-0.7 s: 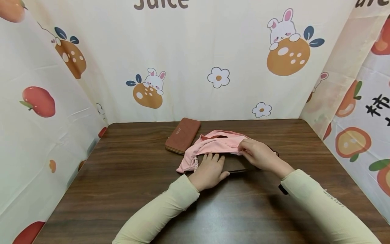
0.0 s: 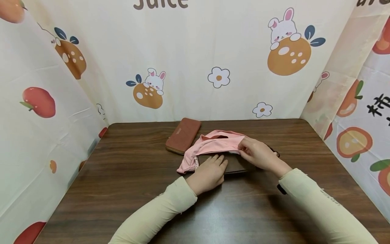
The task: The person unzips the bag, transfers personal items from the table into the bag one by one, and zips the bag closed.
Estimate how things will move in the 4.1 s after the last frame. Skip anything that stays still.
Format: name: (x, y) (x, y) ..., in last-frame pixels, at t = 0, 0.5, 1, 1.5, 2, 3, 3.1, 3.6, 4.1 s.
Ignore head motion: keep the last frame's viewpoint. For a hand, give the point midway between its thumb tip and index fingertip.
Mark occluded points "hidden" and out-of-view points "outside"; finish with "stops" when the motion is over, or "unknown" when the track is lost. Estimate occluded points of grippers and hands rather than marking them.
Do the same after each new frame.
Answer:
left hand: (226, 169) (227, 165) (228, 164) (229, 163) (230, 165) (222, 163) (222, 162) (222, 161) (219, 166)
right hand: (241, 152) (231, 151) (222, 151) (222, 152) (220, 151) (226, 152) stops

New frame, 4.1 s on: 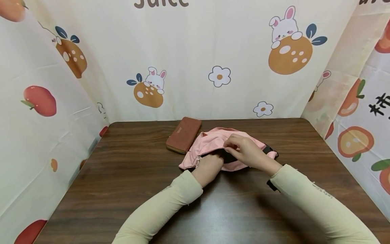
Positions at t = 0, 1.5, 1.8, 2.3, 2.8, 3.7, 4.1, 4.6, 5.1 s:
left hand: (219, 165) (193, 155) stops
right hand: (226, 150) (226, 156) (225, 158) (219, 154) (205, 164) (195, 174) (197, 174) (199, 172) (206, 167)

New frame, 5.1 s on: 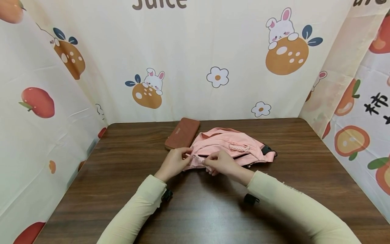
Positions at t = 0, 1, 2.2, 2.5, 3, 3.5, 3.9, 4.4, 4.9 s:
right hand: (205, 167) (213, 156) (232, 153) (242, 154) (258, 152) (272, 151) (281, 150) (278, 153) (273, 159)

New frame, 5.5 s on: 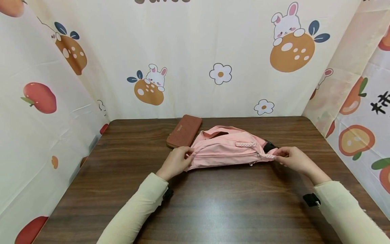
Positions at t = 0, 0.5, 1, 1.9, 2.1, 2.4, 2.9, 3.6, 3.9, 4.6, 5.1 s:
left hand: (195, 155) (194, 154) (194, 156) (196, 166) (195, 165) (193, 165) (201, 161) (240, 152) (250, 155) (248, 157) (249, 150)
right hand: (275, 159) (275, 154) (270, 149) (260, 155) (262, 157) (264, 159) (264, 164) stops

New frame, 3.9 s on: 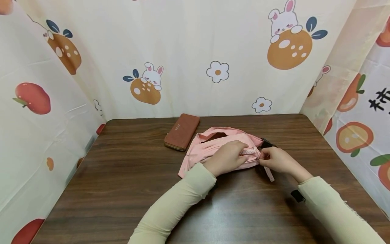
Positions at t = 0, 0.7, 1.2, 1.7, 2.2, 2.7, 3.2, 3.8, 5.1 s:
left hand: (248, 154) (246, 155) (247, 149) (247, 145) (246, 143) (243, 141) (234, 142) (217, 142) (177, 155)
right hand: (262, 163) (261, 162) (260, 162) (255, 151) (257, 152) (258, 154) stops

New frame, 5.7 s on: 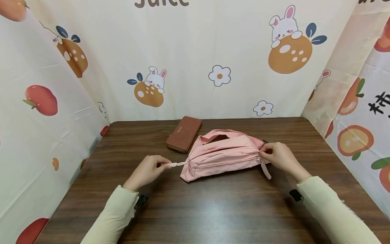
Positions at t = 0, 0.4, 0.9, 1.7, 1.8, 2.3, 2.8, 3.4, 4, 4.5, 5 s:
left hand: (170, 167) (174, 170) (180, 174) (185, 172) (185, 172) (185, 172) (186, 172) (198, 154) (221, 155) (224, 164) (227, 176)
right hand: (262, 155) (262, 155) (261, 155) (260, 148) (259, 144) (244, 143) (240, 148) (240, 146) (240, 145) (238, 143) (238, 136)

